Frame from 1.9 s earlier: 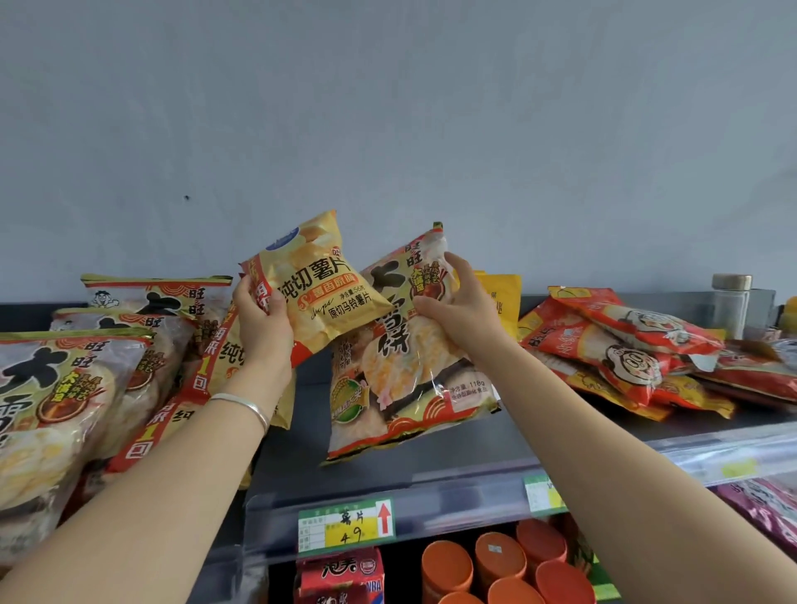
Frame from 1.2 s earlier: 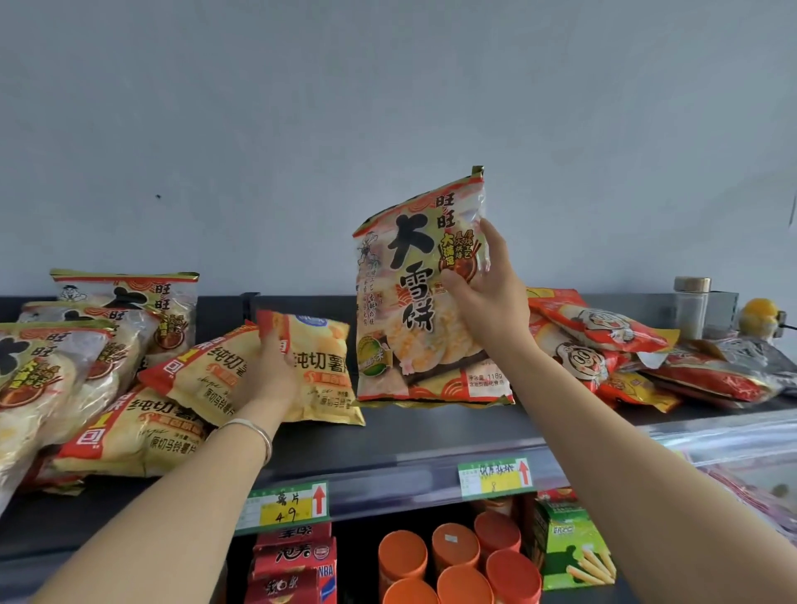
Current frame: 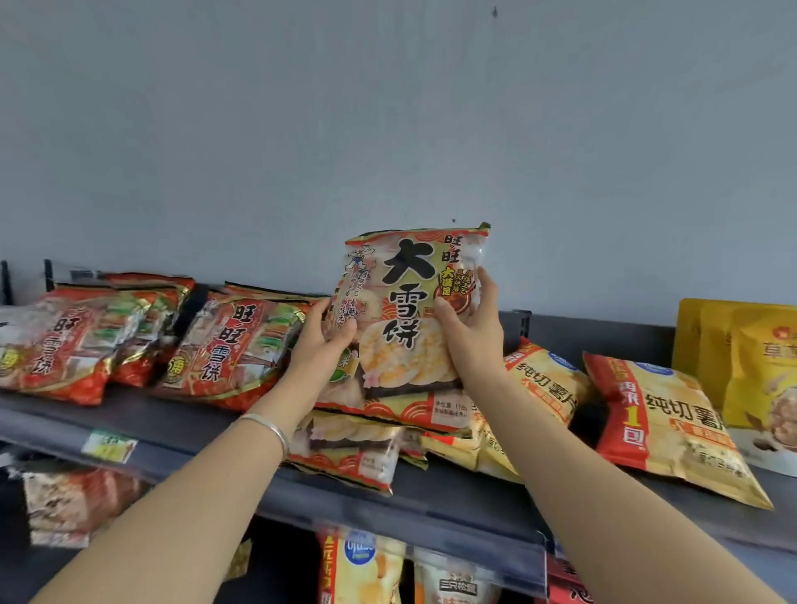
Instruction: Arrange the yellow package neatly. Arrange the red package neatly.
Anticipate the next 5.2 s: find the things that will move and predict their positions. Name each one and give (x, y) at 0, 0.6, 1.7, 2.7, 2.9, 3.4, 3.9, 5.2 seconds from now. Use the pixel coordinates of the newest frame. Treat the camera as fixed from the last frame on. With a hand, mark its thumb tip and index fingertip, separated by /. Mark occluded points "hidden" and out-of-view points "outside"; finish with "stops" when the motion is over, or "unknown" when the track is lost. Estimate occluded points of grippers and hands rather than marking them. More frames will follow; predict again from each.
large snow rice cracker bag: (401, 326) (318, 389) (311, 379) stops
yellow potato chip bag: (670, 426) (670, 426) (670, 426) (707, 385) (695, 365) (666, 355) (667, 349) (698, 354)
yellow potato chip bag: (543, 386) (543, 386) (518, 387) (541, 384) (530, 383) (534, 398) (537, 379) (559, 336)
left hand: (356, 314)/(331, 292) (298, 386)/(293, 356) (492, 370)/(496, 344) (652, 380)/(610, 337) (601, 345)/(590, 338) (557, 367)/(515, 339) (549, 354)/(503, 316) (560, 323)/(506, 278)
right hand: (438, 295)/(477, 265) (311, 374)/(319, 351) (529, 366)/(542, 340) (667, 372)/(693, 357) (656, 358)/(712, 334) (633, 357)/(699, 323) (628, 354)/(700, 322) (629, 332)/(628, 325)

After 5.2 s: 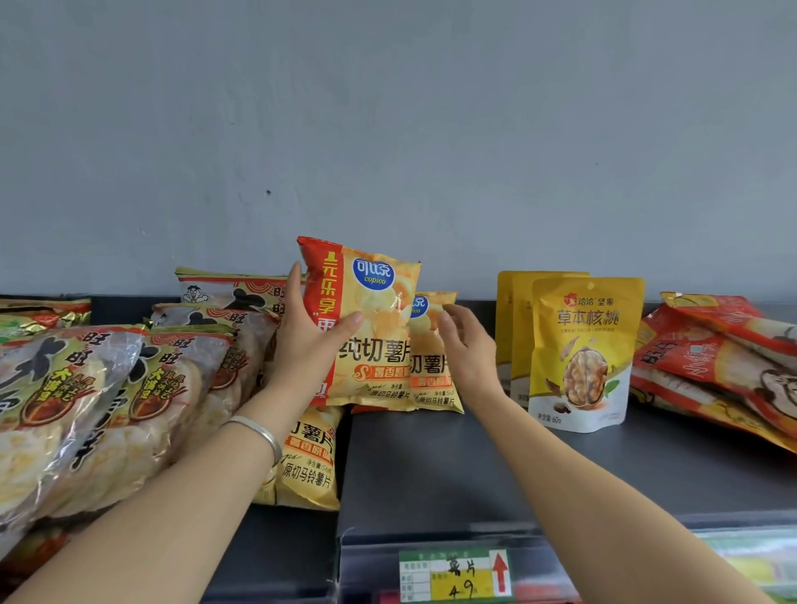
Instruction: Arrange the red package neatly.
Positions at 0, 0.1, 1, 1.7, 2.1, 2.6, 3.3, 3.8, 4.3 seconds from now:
yellow potato chip bag: (426, 355) (248, 353) stops
yellow potato chip bag: (359, 326) (379, 334) (412, 373) (412, 350) stops
yellow potato chip bag: (303, 458) (303, 458) (303, 458) (271, 451) (292, 427) (294, 344) (421, 405) (436, 427) (554, 378)
left hand: (363, 310)/(300, 260) (385, 322)/(326, 272) (357, 381)/(333, 339) (270, 424)/(235, 424) (304, 405)/(273, 377) (276, 347)/(231, 292) (408, 433)/(360, 370) (455, 383)/(463, 361) (749, 414)/(755, 392)
right hand: (441, 312)/(445, 303) (425, 318)/(429, 309) (420, 364)/(432, 324) (279, 486)/(298, 421) (301, 464)/(323, 399) (307, 351)/(360, 337) (456, 403)/(472, 399) (531, 393)/(540, 373) outside/(796, 381)

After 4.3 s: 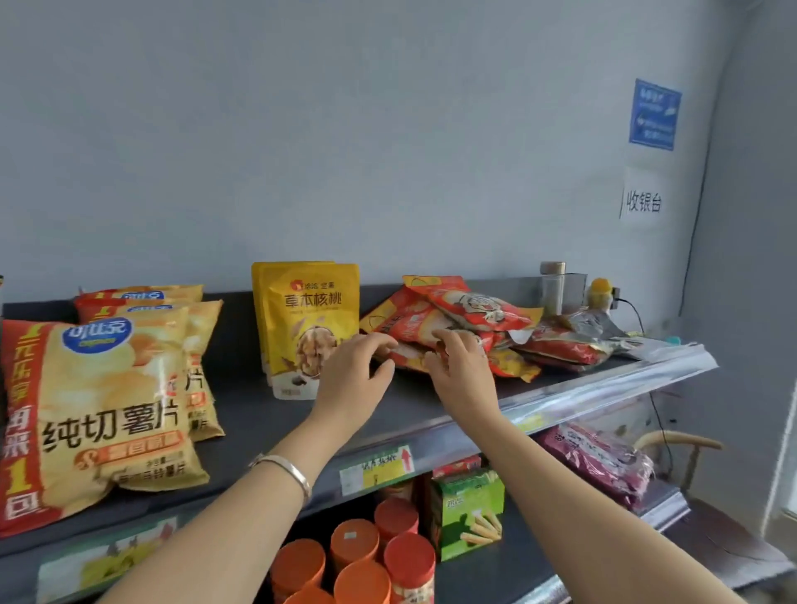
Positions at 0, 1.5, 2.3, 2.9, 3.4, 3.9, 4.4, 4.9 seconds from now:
red mini biscuit pouch with cow mascot: (471, 305) (467, 305) (386, 253) (403, 230) (395, 254) (394, 269) (384, 281) (405, 284)
red mini biscuit pouch with cow mascot: (423, 326) (423, 326) (443, 341) (450, 321) (477, 262) (450, 267) (438, 282) (455, 286)
left hand: (390, 358)/(396, 342) (469, 291)/(442, 291) (410, 291)/(375, 268) (422, 275)/(386, 250) (410, 296)/(377, 270) (404, 304)/(378, 292) (404, 309)/(374, 306) (430, 305)/(391, 306)
right hand: (429, 350)/(434, 331) (472, 296)/(490, 287) (443, 310)/(451, 302) (453, 295)/(461, 301) (488, 261)/(487, 263) (460, 268)/(460, 268) (435, 285)/(439, 284) (455, 285)/(455, 286)

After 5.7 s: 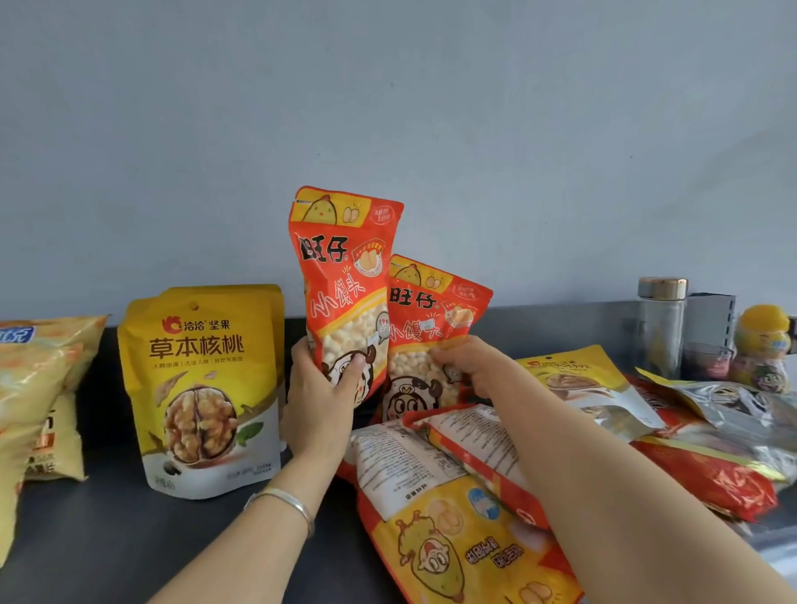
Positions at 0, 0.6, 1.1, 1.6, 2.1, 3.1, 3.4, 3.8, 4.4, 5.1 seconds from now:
red mini biscuit pouch with cow mascot: (345, 293) (353, 279) (399, 329) stops
red mini biscuit pouch with cow mascot: (426, 339) (442, 340) (466, 332) stops
yellow walnut pouch: (585, 389) (585, 389) (585, 389) (585, 389) (586, 405) (202, 404) (216, 406) stops
left hand: (357, 354)/(315, 337) (380, 332)/(347, 314) (391, 361)/(351, 325) (515, 384)/(505, 344) (546, 410)/(533, 381) (115, 420)/(124, 406) (125, 427)/(99, 395) (183, 427)/(184, 398) (599, 465)/(604, 420) (724, 470)/(696, 437)
right hand: (427, 356)/(429, 355) (453, 292)/(463, 292) (434, 370)/(443, 353) (561, 350)/(568, 337) (587, 376)/(615, 353) (246, 438)/(232, 419) (253, 450)/(250, 429) (308, 428)/(314, 381) (673, 407)/(649, 378) (768, 408)/(769, 367)

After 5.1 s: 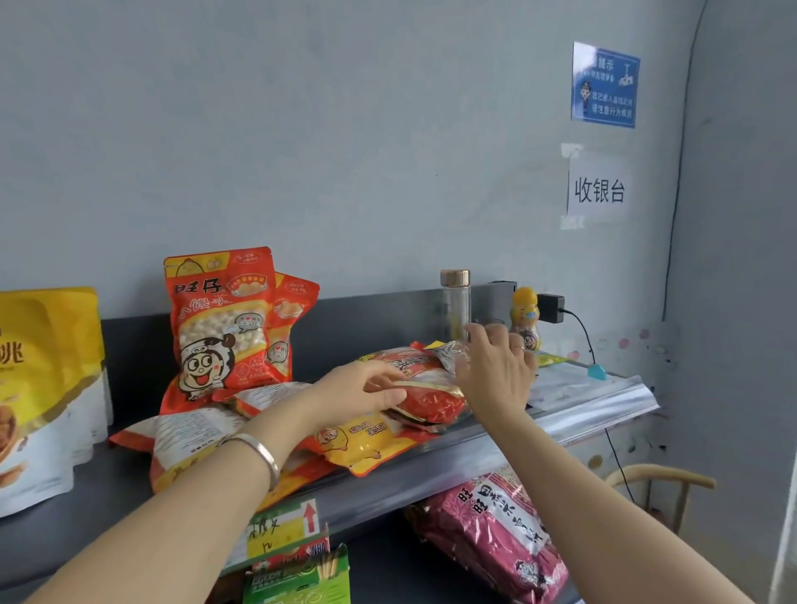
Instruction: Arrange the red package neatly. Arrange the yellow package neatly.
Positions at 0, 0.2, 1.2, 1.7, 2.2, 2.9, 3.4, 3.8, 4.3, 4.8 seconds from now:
red mini biscuit pouch with bee mascot: (342, 433) (342, 433) (342, 433) (342, 433) (342, 433) (342, 433) (342, 433) (342, 433) (355, 430) (357, 401)
yellow walnut pouch: (455, 359) (446, 359) (278, 322) outside outside stops
left hand: (408, 391)/(410, 376) (416, 361)/(413, 346) (243, 312)/(219, 283) outside (1, 414)/(30, 386) (362, 400)/(368, 368) (415, 390)/(408, 358) (412, 399)/(403, 363) (318, 438)/(339, 403) (317, 398)/(337, 379)
right hand: (466, 353)/(470, 326) (475, 353)/(473, 346) (309, 334)/(298, 334) outside (88, 420)/(51, 405) (416, 363)/(409, 346) (460, 363)/(477, 352) (442, 363)/(452, 335) (336, 392)/(329, 393) (363, 355)/(359, 368)

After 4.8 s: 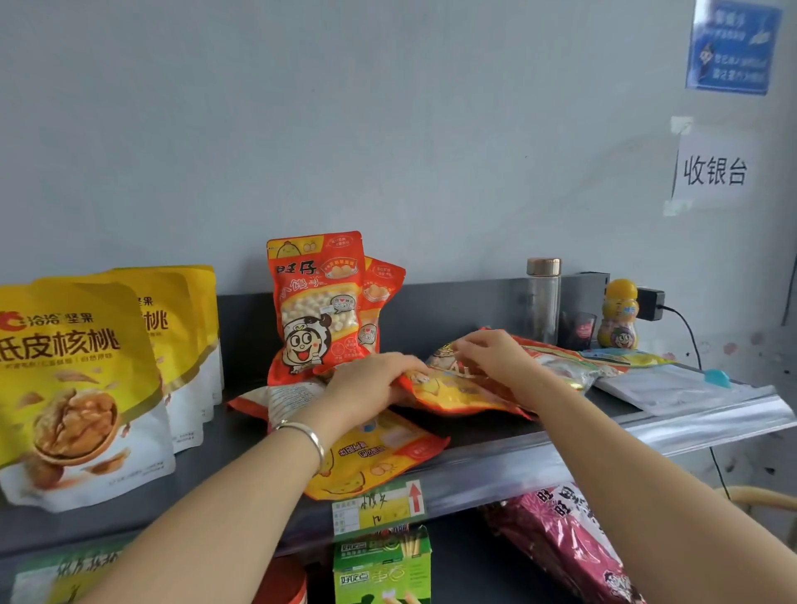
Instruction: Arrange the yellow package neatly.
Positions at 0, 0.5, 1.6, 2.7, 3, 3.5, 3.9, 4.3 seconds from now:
red mini biscuit pouch with bee mascot: (448, 389) (386, 301) (399, 320) (394, 312) (423, 307) (431, 292) (418, 290) (356, 342)
red mini biscuit pouch with bee mascot: (355, 446) (355, 446) (329, 441) (274, 349) (321, 357) (334, 385) (330, 371) (283, 353)
left hand: (415, 382)/(433, 364) (362, 282)/(358, 268) (264, 452)/(313, 399) (244, 316)/(245, 314) (278, 328)/(287, 327) (306, 352)/(293, 330) (270, 339)/(261, 315) (264, 286)/(271, 287)
right hand: (457, 342)/(451, 355) (401, 346)/(413, 318) (394, 330)/(425, 324) (400, 312)/(416, 304) (431, 309)/(449, 301) (451, 287)/(460, 287) (436, 281)/(437, 291) (375, 338)/(386, 328)

